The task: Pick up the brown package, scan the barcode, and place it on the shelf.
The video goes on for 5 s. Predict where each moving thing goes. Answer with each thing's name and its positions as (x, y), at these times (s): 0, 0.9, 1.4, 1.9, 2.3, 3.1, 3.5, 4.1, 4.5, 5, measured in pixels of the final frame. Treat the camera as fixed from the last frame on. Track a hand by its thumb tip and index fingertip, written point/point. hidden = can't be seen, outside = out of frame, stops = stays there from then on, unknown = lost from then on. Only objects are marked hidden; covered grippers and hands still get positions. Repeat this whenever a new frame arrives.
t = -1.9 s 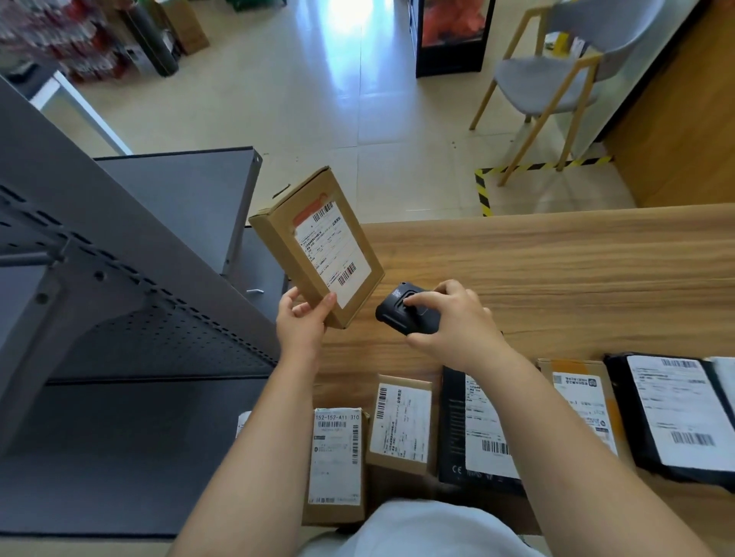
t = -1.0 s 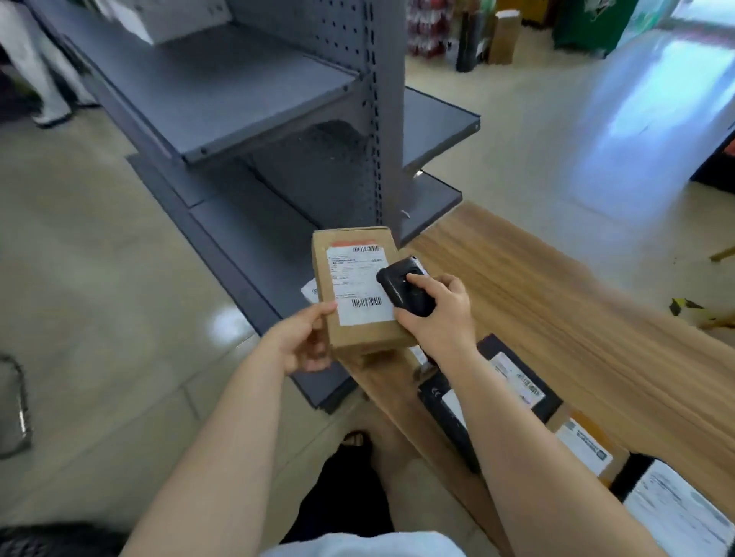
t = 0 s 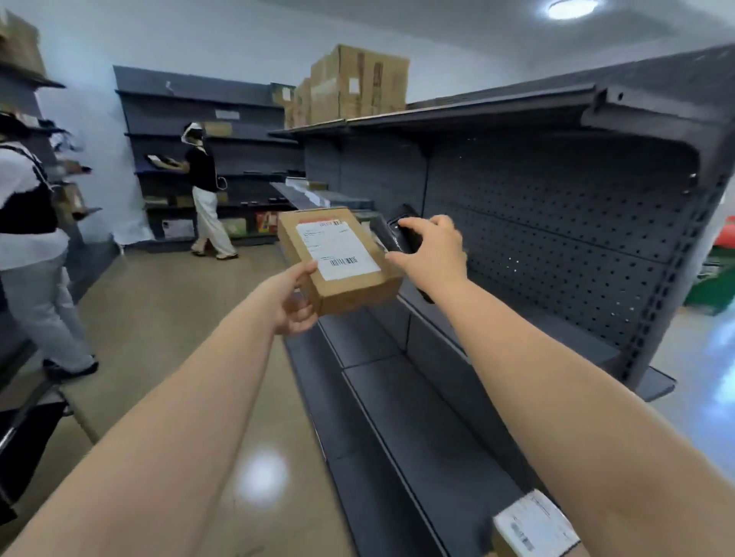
black handheld barcode scanner: (399, 235) (499, 249) (500, 254) (524, 289) (568, 322) (682, 427) outside outside (622, 555) outside
wide flat brown package: (339, 258) (463, 283) (455, 272) (453, 272) (446, 271) (455, 274) stops
brown package with white-covered top: (535, 527) (535, 527) (535, 527) (535, 527) (535, 527) (535, 527) (535, 527) (536, 528) (530, 511) (503, 518)
left hand: (322, 267)/(317, 281) (447, 258)/(435, 264) (451, 297)/(469, 276) (450, 294)/(465, 274) (451, 295)/(459, 273) (615, 396)/(631, 358) (562, 552)/(575, 515) (530, 534)/(525, 527) (522, 513)/(504, 502) outside/(481, 534)
right hand: (388, 250)/(399, 218) (480, 257)/(499, 241) (483, 261)/(507, 244) (507, 294)/(537, 280) (545, 326)/(580, 309) (644, 431)/(703, 413) outside outside/(598, 554) (604, 550)/(624, 534) outside

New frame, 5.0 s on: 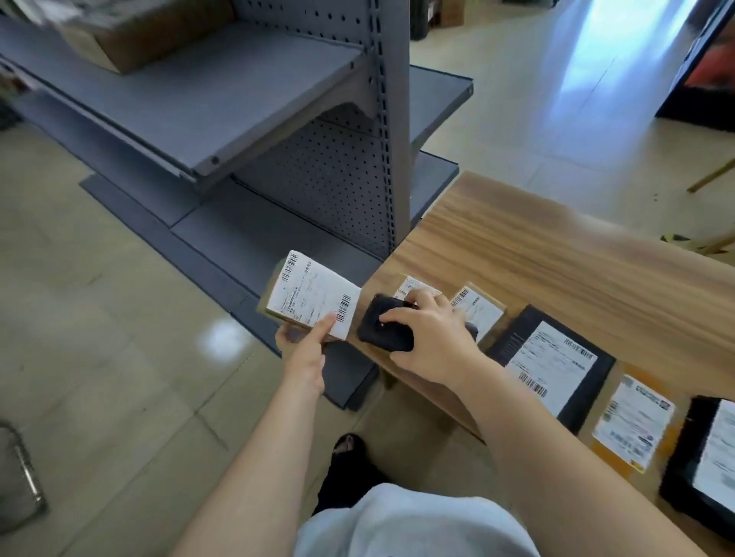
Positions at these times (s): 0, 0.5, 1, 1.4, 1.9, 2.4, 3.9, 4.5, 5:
black handheld barcode scanner: (390, 324) (382, 346) (194, 328) outside outside outside (537, 226) (468, 315) (456, 261)
brown package with white-covered top: (310, 296) (280, 316) (114, 343) outside outside (208, 26) (219, 13) stops
narrow brown package: (413, 291) (413, 291) (413, 291) (413, 291) (413, 291) (413, 291) (413, 291) (413, 291) (410, 273)
left hand: (335, 318)/(299, 318) (311, 333)/(269, 343) (130, 327)/(155, 338) outside outside outside (436, 251)/(468, 207) (413, 316)/(372, 290) (413, 284)/(387, 262)
right hand: (393, 348)/(380, 312) (384, 371)/(368, 330) (202, 362)/(185, 309) outside outside outside (486, 246)/(556, 213) (447, 326)/(474, 307) (436, 270)/(460, 253)

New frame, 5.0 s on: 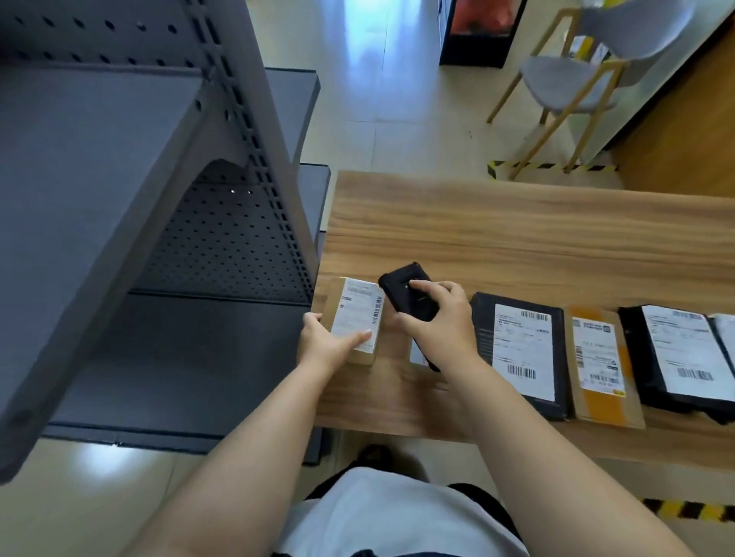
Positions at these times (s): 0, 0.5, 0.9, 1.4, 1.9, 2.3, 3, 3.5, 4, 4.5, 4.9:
black handheld barcode scanner: (410, 293) (431, 269) (451, 266) (435, 317) (448, 331) (374, 381) hidden hidden hidden outside outside
narrow brown package: (354, 318) (387, 315) (392, 321) (351, 320) (351, 339) (287, 425) outside hidden outside (88, 100) (71, 67)
left hand: (369, 332)/(321, 316) (384, 341)/(348, 294) (391, 344)/(344, 311) (398, 340)/(320, 346) (402, 352)/(317, 366) (310, 419)/(321, 439) unknown
right hand: (395, 313)/(409, 281) (415, 286)/(424, 256) (443, 286)/(444, 253) (440, 339)/(429, 305) (456, 360)/(438, 320) (384, 414)/(361, 369) unknown

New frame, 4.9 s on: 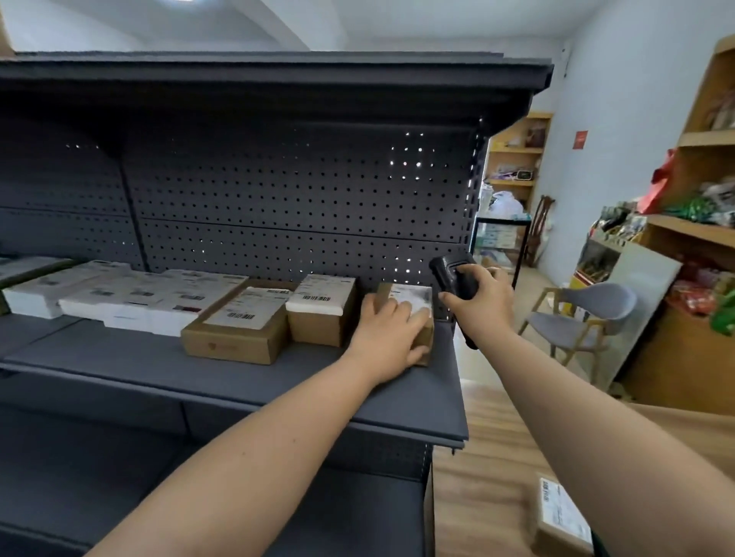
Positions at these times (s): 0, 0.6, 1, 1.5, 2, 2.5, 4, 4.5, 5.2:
black handheld barcode scanner: (455, 283) (498, 318) (658, 426) (626, 488) (578, 479) (524, 440) (580, 454) (522, 534) (310, 418)
narrow brown package: (404, 317) (387, 316) stops
small square brown package: (563, 519) (563, 519) (563, 519) (563, 519) (522, 484) (470, 441) (515, 460) outside (160, 487)
left hand: (423, 345)/(421, 309) (471, 342)/(467, 313) (584, 443)/(580, 408) (599, 540)/(533, 485) (547, 517)/(493, 484) (472, 474)/(460, 432) (535, 492)/(491, 459) outside (233, 492)/outside
right hand: (441, 292)/(457, 270) (486, 335)/(501, 311) (641, 445)/(659, 420) (616, 500)/(624, 482) (576, 495)/(573, 473) (525, 455)/(516, 431) (591, 472)/(569, 443) outside/(505, 519) (320, 469)/(295, 392)

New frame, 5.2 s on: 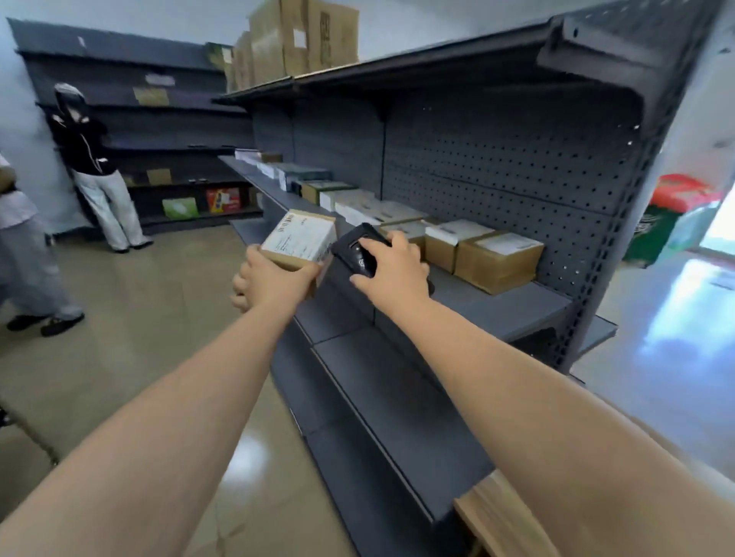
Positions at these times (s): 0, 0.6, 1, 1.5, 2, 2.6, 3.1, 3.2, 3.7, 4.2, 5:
black handheld barcode scanner: (361, 251) (576, 228) (620, 249) (611, 250) (490, 178) (358, 192) (254, 193) (244, 190) (200, 188) (201, 196) (213, 202)
small square brown package: (300, 242) (521, 243) (545, 269) (534, 256) (434, 188) (312, 191) (212, 194) (201, 190) (160, 191) (170, 195) (194, 197)
left hand: (319, 260)/(259, 249) (542, 254)/(480, 237) (565, 279)/(503, 258) (546, 252)/(489, 242) (433, 176)/(398, 173) (317, 209)/(288, 182) (223, 206)/(191, 191) (213, 202)/(181, 188) (171, 198)/(141, 193) (178, 200)/(159, 198) (199, 203)/(187, 201)
right hand: (353, 274)/(361, 239) (561, 243)/(591, 212) (599, 265)/(629, 238) (593, 263)/(620, 236) (474, 190)/(502, 162) (343, 204)/(363, 182) (247, 203)/(258, 186) (238, 200)/(248, 184) (197, 194)/(202, 184) (197, 200)/(203, 194) (208, 205)/(214, 201)

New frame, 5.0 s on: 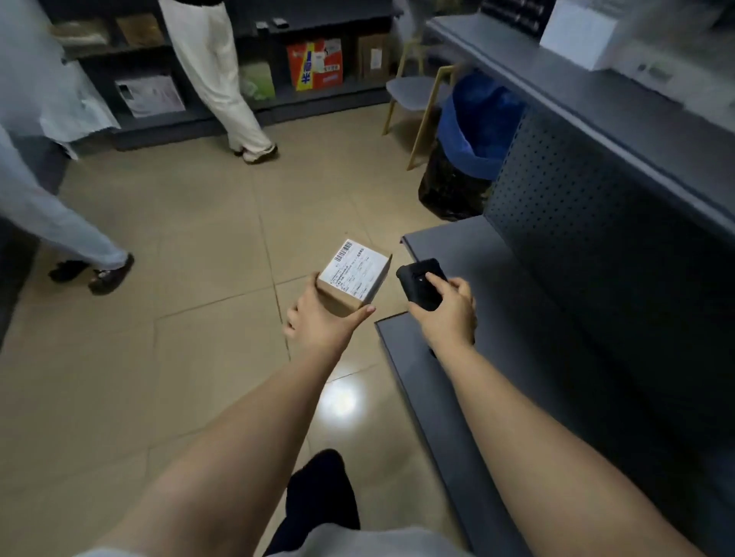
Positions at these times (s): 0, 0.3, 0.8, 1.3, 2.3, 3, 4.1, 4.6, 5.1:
black handheld barcode scanner: (423, 285) (443, 239) (463, 233) (462, 239) (474, 240) (508, 287) hidden hidden hidden
small square brown package: (354, 276) (398, 221) (444, 213) (453, 207) (483, 200) (485, 207) hidden hidden hidden
left hand: (376, 303)/(322, 275) (408, 252)/(377, 221) (447, 241)/(428, 217) (423, 260)/(446, 229) (446, 250)/(481, 228) (471, 269)/(500, 265) unknown
right hand: (410, 306)/(426, 276) (428, 249)/(451, 233) (446, 237)/(471, 231) (447, 234)/(474, 240) (459, 237)/(485, 242) (487, 281)/(520, 293) unknown

